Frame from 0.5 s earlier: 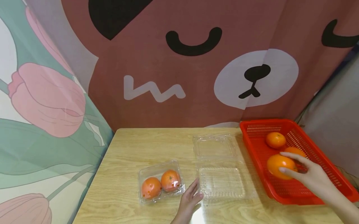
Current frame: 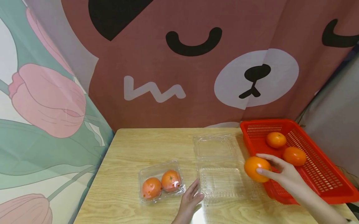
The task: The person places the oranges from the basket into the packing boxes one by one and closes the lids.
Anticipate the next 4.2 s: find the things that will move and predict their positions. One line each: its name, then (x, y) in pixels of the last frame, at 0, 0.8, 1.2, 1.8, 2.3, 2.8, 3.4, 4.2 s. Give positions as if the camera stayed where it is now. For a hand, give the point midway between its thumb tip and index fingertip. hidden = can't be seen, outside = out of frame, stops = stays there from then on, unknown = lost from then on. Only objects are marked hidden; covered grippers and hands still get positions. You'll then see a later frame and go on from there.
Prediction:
orange: (257, 169) (234, 179) (233, 178) (232, 178) (231, 174) stops
right hand: (259, 162) (232, 175) (230, 174) (231, 175) (232, 173) (234, 169) (252, 154) (279, 139)

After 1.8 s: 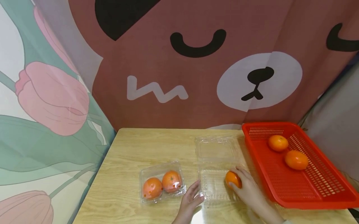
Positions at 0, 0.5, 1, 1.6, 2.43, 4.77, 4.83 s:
right hand: (232, 177) (233, 175) (235, 172) (254, 156) (281, 142) (289, 155) (289, 155)

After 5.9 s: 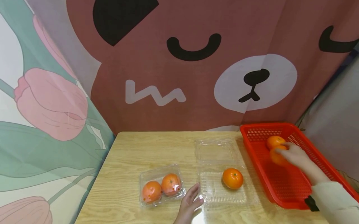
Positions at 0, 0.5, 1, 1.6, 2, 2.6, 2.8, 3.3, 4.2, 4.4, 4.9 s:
orange: (280, 156) (268, 152) (253, 156) (231, 167) (222, 176) (213, 185) (212, 187) (209, 186) stops
right hand: (283, 147) (271, 146) (254, 150) (233, 161) (222, 170) (212, 181) (210, 182) (208, 181) (211, 170) (214, 165) (225, 154)

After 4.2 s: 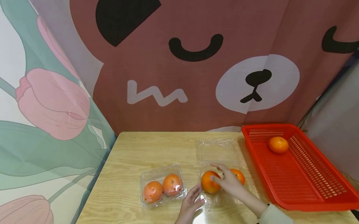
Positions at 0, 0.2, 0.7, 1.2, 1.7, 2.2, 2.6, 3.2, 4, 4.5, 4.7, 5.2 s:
right hand: (212, 171) (215, 166) (227, 155) (241, 144) (261, 132) (266, 128) (271, 129) (282, 132) (287, 140) (286, 141) (284, 142) (281, 143)

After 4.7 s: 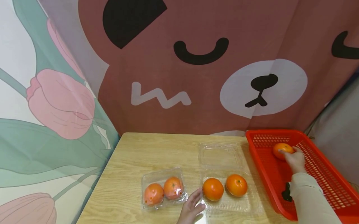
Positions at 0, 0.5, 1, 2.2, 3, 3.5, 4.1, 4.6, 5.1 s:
orange: (283, 151) (280, 153) (286, 149) (269, 161) (244, 187) (237, 195) (230, 198) stops
right hand: (290, 148) (286, 150) (293, 146) (272, 160) (246, 185) (237, 194) (230, 198) (227, 198) (225, 196)

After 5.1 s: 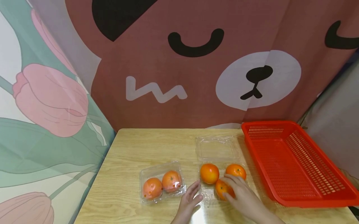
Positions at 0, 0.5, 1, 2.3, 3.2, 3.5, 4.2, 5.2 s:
clear plastic clamshell box: (220, 168) (220, 168) (220, 168) (220, 168) (221, 167) (220, 165) (223, 169) (224, 178)
right hand: (223, 187) (217, 173) (215, 155) (233, 142) (234, 140) (237, 134) (248, 142) (257, 174)

